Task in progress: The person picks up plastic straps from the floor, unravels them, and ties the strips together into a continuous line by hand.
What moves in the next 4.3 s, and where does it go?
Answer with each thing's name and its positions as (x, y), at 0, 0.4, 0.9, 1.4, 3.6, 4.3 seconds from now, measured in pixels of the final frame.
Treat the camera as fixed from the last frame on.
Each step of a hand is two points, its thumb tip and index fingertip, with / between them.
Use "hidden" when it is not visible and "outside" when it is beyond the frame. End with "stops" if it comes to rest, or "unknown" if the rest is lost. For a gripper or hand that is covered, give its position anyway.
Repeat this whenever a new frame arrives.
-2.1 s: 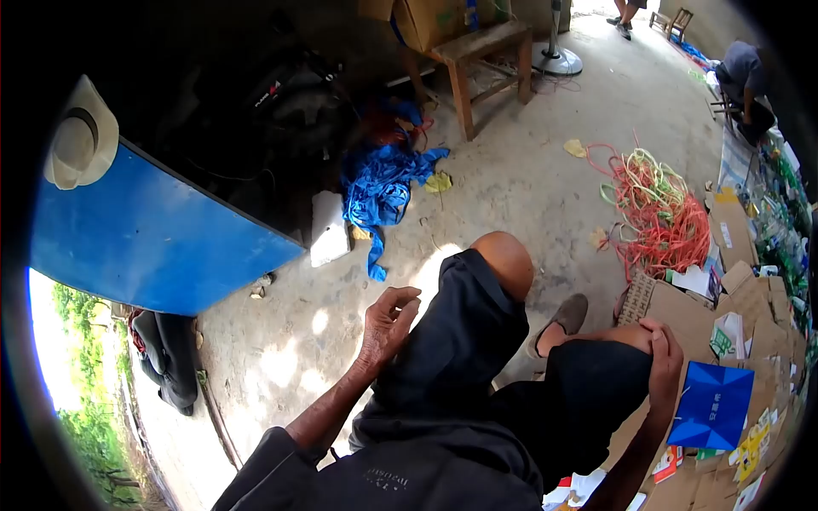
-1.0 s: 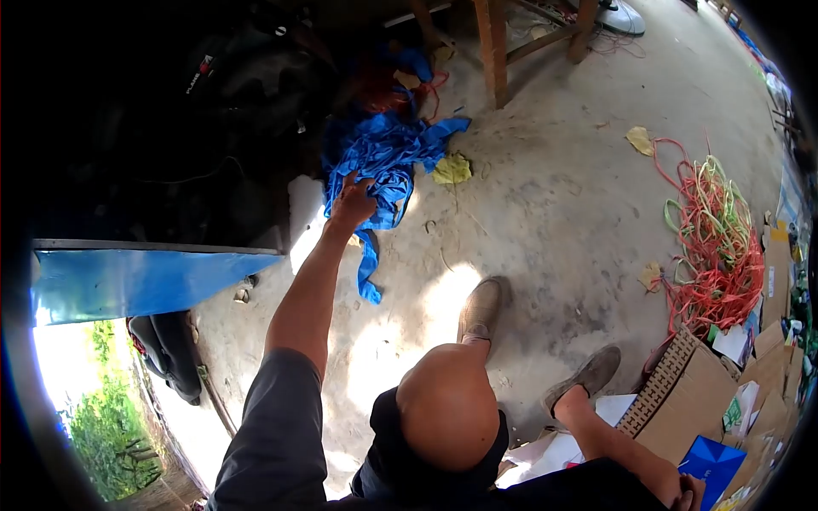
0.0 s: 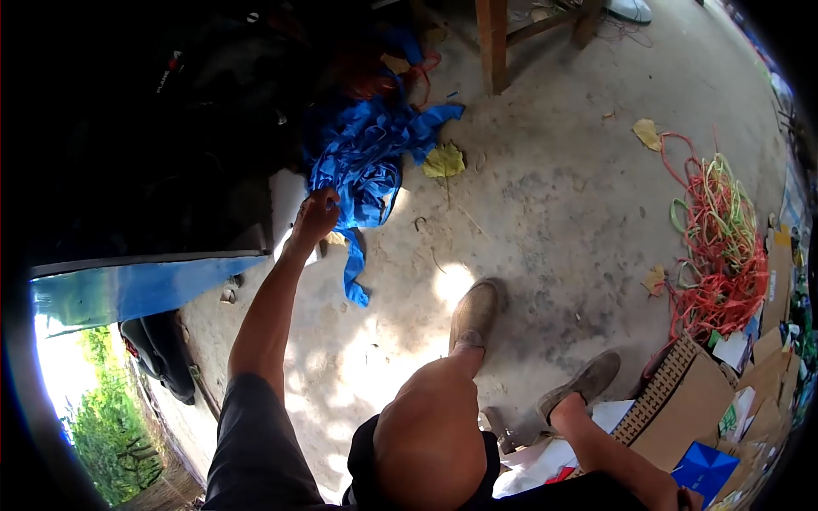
long blue plastic strap: (348, 176) (327, 200) (295, 299) outside hidden (655, 506)
left hand: (332, 207)/(336, 197) (286, 249)/(287, 239) (130, 400)/(126, 367) unknown
right hand: (683, 507)/(685, 493) outside/(673, 509) outside unknown

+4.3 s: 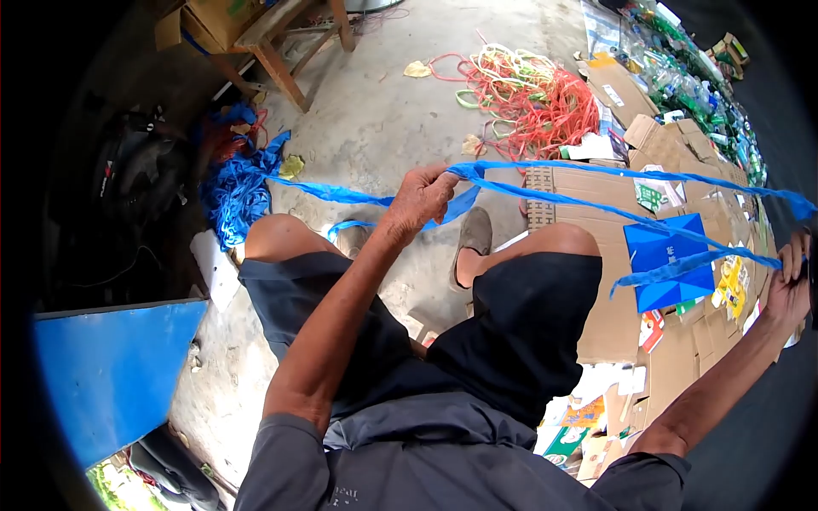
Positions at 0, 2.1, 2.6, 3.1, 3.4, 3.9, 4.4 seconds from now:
long blue plastic strap: (470, 172) hidden (362, 27) (456, 153) (458, 181) (437, 170) (393, 217)

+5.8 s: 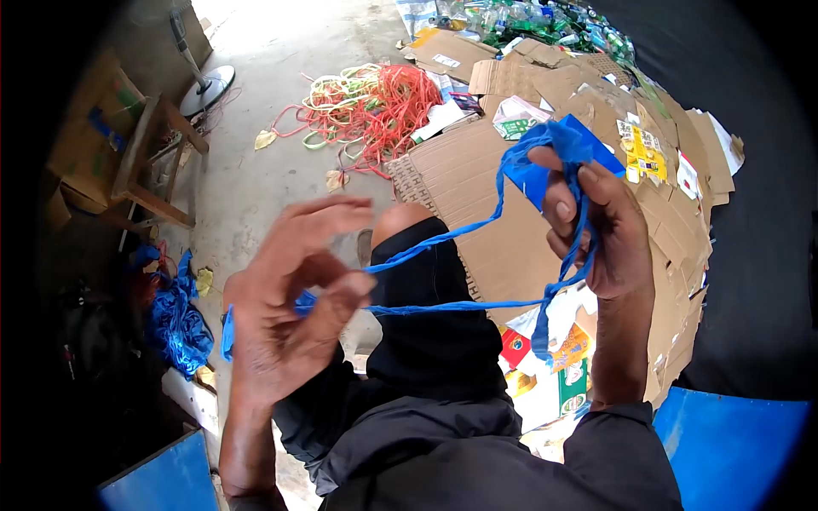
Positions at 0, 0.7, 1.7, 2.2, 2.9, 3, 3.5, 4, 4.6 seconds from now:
long blue plastic strap: (422, 248) (461, 223) (480, 223) (490, 226) (491, 239) (491, 239) (495, 240) (493, 256) (511, 255)
left hand: (366, 279)/(360, 217) (443, 212)/(446, 216) (453, 225)/(454, 232) (454, 232)/(454, 238) (458, 234)/(458, 240) (459, 233)/(458, 239) (459, 236)/(458, 244) (460, 237)/(457, 242) (451, 242)/(449, 246)
right hand: (590, 169)/(539, 154) (505, 222)/(481, 224) (531, 205)/(515, 210) (556, 205)/(545, 214) (562, 200)/(560, 218) (551, 202)/(551, 219) (567, 212)/(564, 232) (557, 242)/(551, 253) (662, 243)/(648, 261)

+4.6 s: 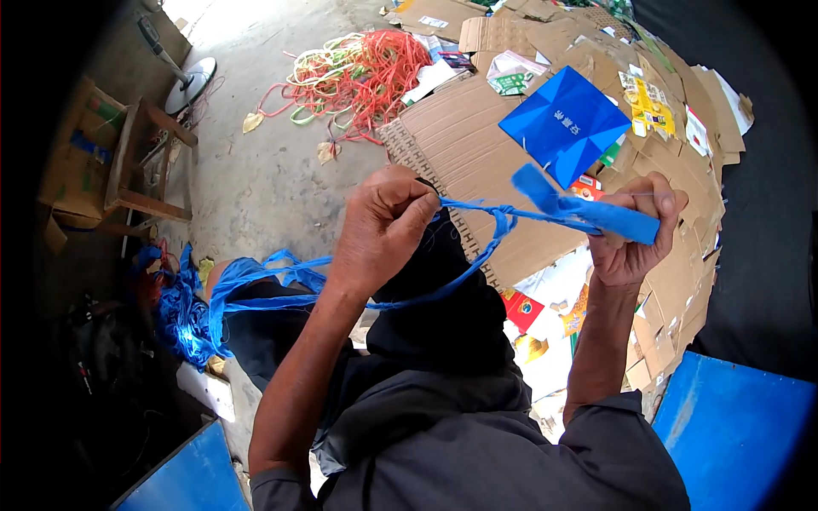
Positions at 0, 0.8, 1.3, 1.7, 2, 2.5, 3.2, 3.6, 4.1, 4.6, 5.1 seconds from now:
long blue plastic strap: (498, 213) (486, 204) (469, 213) (460, 211) (444, 214) (439, 206) (448, 202) (438, 197) (430, 205) (417, 194) (424, 201)
left hand: (431, 203)/(428, 207) (413, 192)/(420, 194) (409, 174)/(417, 178) (405, 161)/(418, 160) (412, 169)/(416, 170) (417, 204)/(421, 163) (429, 205)/(423, 204) (424, 190)/(426, 184) (410, 187)/(411, 184) (416, 196)/(420, 193) (412, 186)/(412, 188)
right hand: (679, 196)/(664, 217) (686, 178)/(674, 189) (619, 191)/(590, 200) (491, 227)/(483, 205) (464, 219)/(460, 220) (463, 218)/(461, 223) (467, 221)/(464, 219) (474, 259)/(467, 234) (521, 332)/(491, 274) (437, 213)/(421, 184) (443, 212)/(435, 196)

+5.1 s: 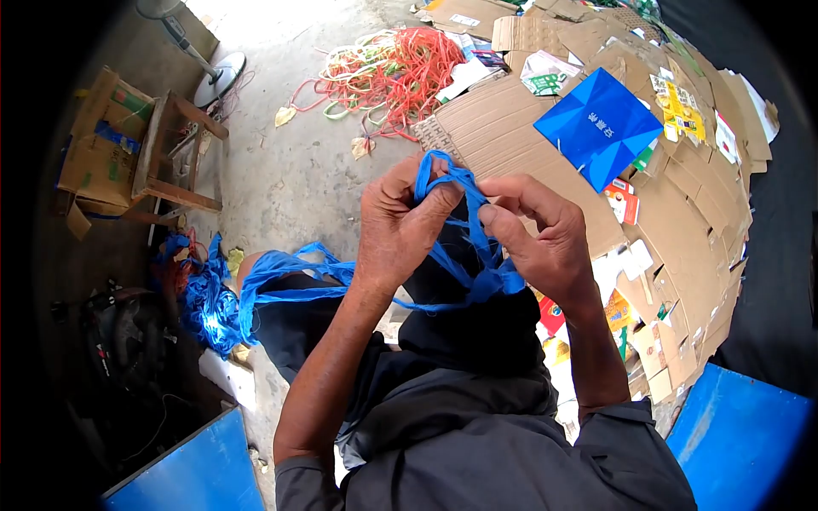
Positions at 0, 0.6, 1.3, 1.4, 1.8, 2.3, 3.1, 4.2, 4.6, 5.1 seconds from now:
long blue plastic strap: (470, 199) (470, 205) (484, 210) (486, 212) (491, 214) (492, 218) (492, 221) (470, 241) (484, 231) (466, 287)
left hand: (458, 184)/(459, 186) (462, 192)/(468, 185) (480, 208)/(477, 207) (483, 216)/(477, 220) (487, 224)/(471, 242) (484, 225)/(476, 240) (452, 188)/(469, 192) (430, 170)/(454, 182) (460, 186)/(465, 212) (477, 187)/(480, 208)
right hand: (490, 211)/(482, 195) (488, 188)/(480, 189) (527, 164)/(522, 152) (524, 168)/(516, 156) (533, 144)/(515, 139) (531, 150)/(529, 137) (522, 166)/(505, 170) (533, 147)/(520, 169) (538, 130)/(525, 147) (552, 154)/(536, 160)

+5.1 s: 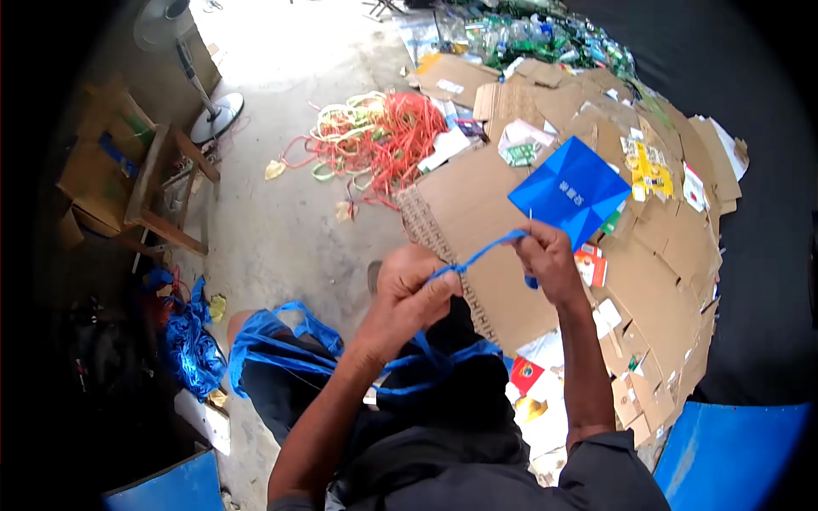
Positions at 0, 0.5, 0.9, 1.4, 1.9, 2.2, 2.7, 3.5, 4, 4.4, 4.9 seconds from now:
long blue plastic strap: (441, 358) (440, 346) (452, 353) (450, 351) (455, 346) (452, 343) (463, 338) (446, 317) (441, 313) (446, 287) (441, 301)
left hand: (452, 277)/(454, 293) (462, 279)/(475, 289) (446, 272)/(467, 281) (442, 270)/(461, 272) (450, 284)/(464, 274) (450, 284)/(462, 272) (436, 268)/(451, 275) (442, 279)/(453, 267) (438, 292)/(442, 278) (439, 309)/(429, 292) (419, 305)/(420, 291)
right hand: (518, 240)/(505, 245) (525, 258)/(506, 257) (533, 238)/(505, 264) (547, 237)/(521, 251) (461, 307)/(463, 290) (466, 292)/(462, 289) (475, 295)/(475, 288) (455, 322)/(452, 312) (440, 338)/(441, 296) (426, 353)/(443, 288) (460, 361)/(449, 326)

